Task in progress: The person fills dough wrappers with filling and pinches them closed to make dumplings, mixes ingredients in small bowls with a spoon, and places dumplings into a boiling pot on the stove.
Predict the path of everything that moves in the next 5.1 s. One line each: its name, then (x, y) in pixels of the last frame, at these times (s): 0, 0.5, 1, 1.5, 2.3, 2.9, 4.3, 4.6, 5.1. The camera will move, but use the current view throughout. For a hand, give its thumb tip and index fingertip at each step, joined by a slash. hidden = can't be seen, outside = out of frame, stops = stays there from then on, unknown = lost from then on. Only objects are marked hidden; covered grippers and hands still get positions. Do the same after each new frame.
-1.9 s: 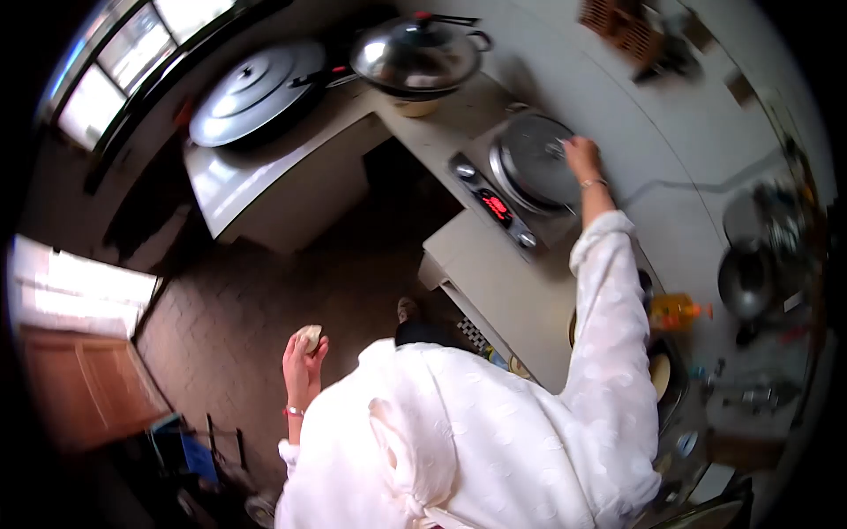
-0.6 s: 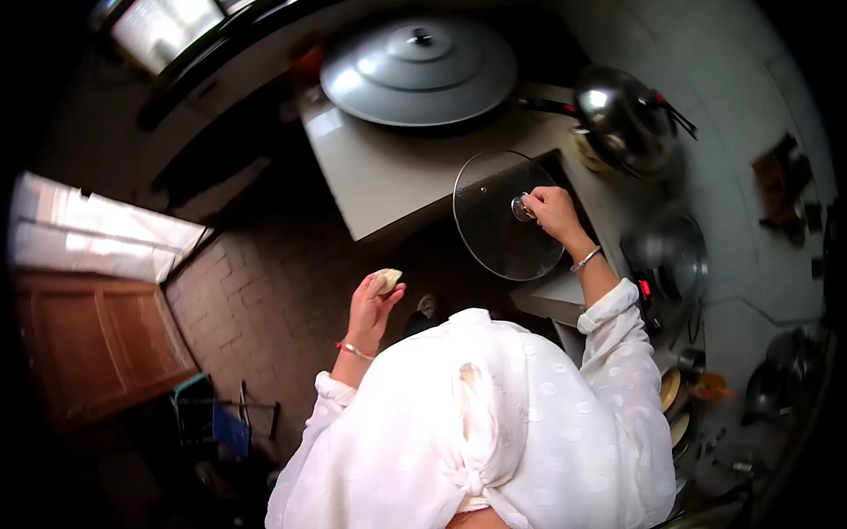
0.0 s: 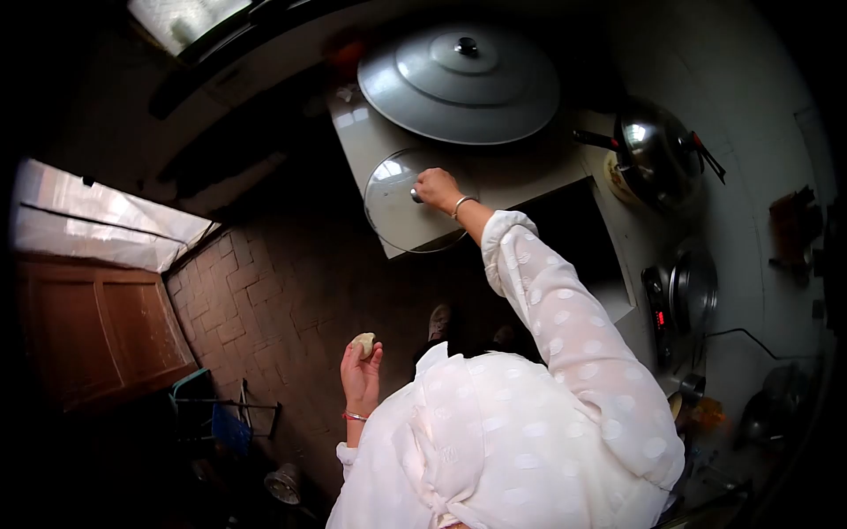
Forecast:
small yellow bowl: hidden hidden hidden hidden (608, 402) (584, 407) (651, 450) stops
white spoon: hidden hidden hidden hidden (610, 403) hidden (651, 453) (652, 463) (644, 459)
raw dumpling: (363, 344) (432, 285) (595, 350) (610, 437) (555, 395) (584, 416) (640, 450) stops
left hand: (358, 344)/(361, 336) (432, 283)/(435, 275) (597, 348)/(598, 348) (616, 432)/(610, 435) (561, 391)/(555, 392) (590, 412)/(584, 416) (653, 447)/(645, 445) (648, 445)/(644, 443) (645, 450)/(643, 449)
right hand: (416, 186)/(419, 188) (443, 200)/(441, 202) (583, 418)/(579, 415) (591, 434)/(588, 432) (589, 403)/(587, 398) (589, 410)/(588, 409) (653, 461)/(650, 463) (653, 469)/(651, 474) (644, 466)/(639, 468)

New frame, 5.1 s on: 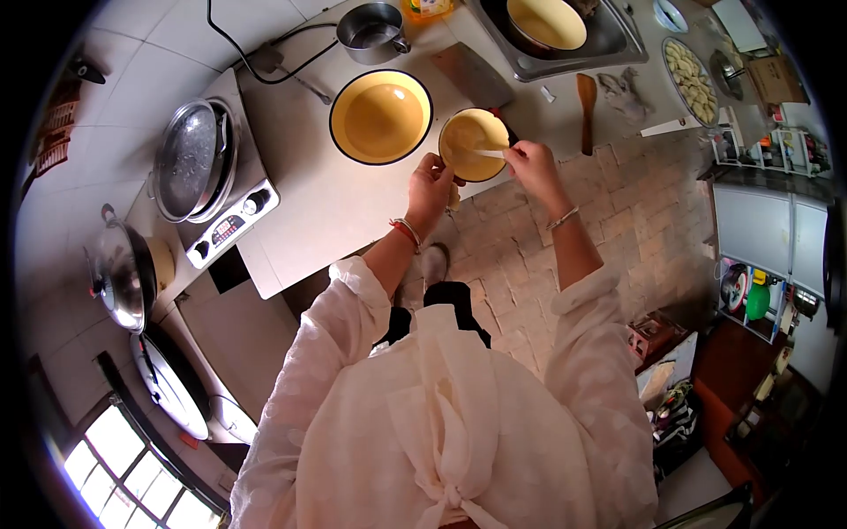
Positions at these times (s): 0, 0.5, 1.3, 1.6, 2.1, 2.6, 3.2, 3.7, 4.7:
small yellow bowl: (474, 144) (463, 138) (448, 140) (448, 140) (448, 140) (468, 134) (488, 249) hidden hidden
white spoon: (487, 152) (483, 142) (157, 174) (189, 134) (454, 135) (476, 145) (501, 258) hidden hidden
raw dumpling: (453, 196) (443, 190) (240, 312) (221, 301) (262, 282) (325, 301) (342, 309) (267, 320) hidden
left hand: (451, 167)/(450, 170) (439, 156)/(445, 165) (234, 310)/(236, 302) (214, 302)/(220, 294) (251, 282)/(263, 273) (315, 299)/(325, 289) (336, 312)/(339, 300) (262, 323)/(262, 311) (100, 201)/(93, 192)
right hand: (504, 152)/(509, 161) (523, 153)/(521, 167) (162, 164)/(170, 162) (200, 147)/(209, 151) (476, 159)/(464, 173) (466, 153)/(458, 162) (494, 268)/(487, 271) (399, 209)/(395, 217) (541, 309)/(538, 309)

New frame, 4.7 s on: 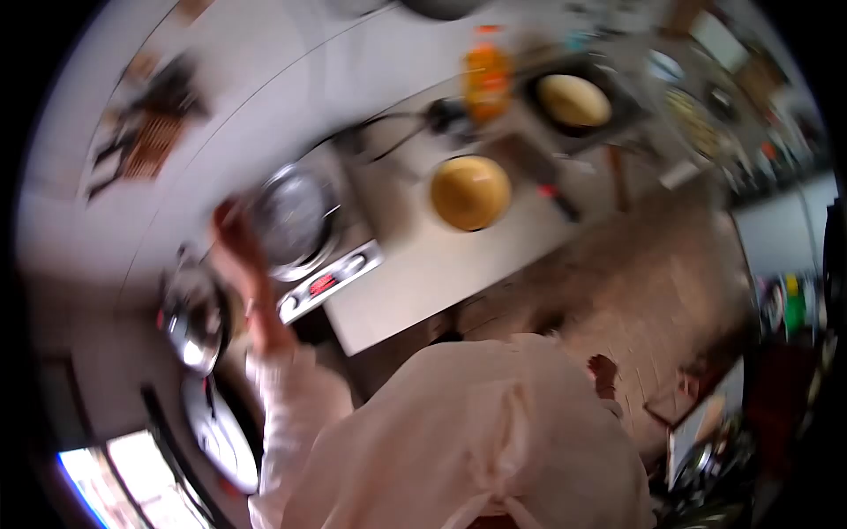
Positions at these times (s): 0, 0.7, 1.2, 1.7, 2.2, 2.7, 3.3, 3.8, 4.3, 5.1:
raw dumpling: hidden (726, 77) (726, 77) (726, 77) (726, 77) (726, 77) (728, 75) (729, 74) (739, 89) (737, 84)
left hand: (238, 213)/(230, 203) (688, 249)/(686, 250) (755, 175)/(754, 177) (770, 165)/(769, 168) (757, 128)/(756, 130) (753, 109)/(752, 109) (730, 81)/(729, 83) (733, 83)/(735, 86) (737, 84)/(733, 82) (736, 81)/(730, 78)
right hand: (599, 353)/(596, 354) (681, 297)/(676, 295) (739, 282)/(735, 287) (764, 213)/(762, 220) (749, 113)/(748, 115) (729, 80)/(730, 79) (729, 78)/(730, 78) (731, 75)/(730, 74) (736, 83)/(736, 84) (720, 68)/(721, 70)

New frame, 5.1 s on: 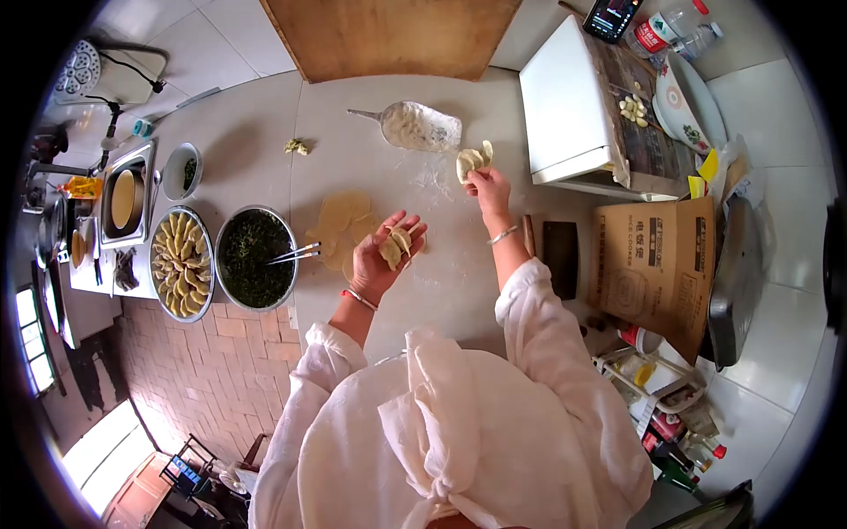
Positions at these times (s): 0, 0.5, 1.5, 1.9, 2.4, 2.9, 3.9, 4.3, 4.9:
raw dumpling: (390, 253) (404, 288) (165, 412) (106, 359) hidden hidden hidden hidden hidden
raw dumpling: (401, 241) (276, 322) (160, 408) (103, 355) hidden hidden hidden hidden hidden
pair of raw dumplings: (468, 164) (406, 265) (157, 400) (102, 352) (50, 280) (51, 230) hidden hidden hidden
left hand: (382, 235)/(404, 214) (390, 260)/(419, 248) (149, 411)/(151, 393) (96, 358)/(97, 348) (45, 281)/(47, 277) (49, 233)/(49, 231) (81, 331)/(79, 321) (121, 367)/(125, 365) (187, 370)/(198, 368)
right hand: (468, 172)/(469, 177) (419, 279)/(428, 279) (152, 407)/(150, 399) (114, 335)/(116, 337) (81, 286)/(82, 288) (81, 284)/(82, 283) (122, 364)/(122, 360) (171, 393)/(168, 387) (323, 411)/(316, 403)

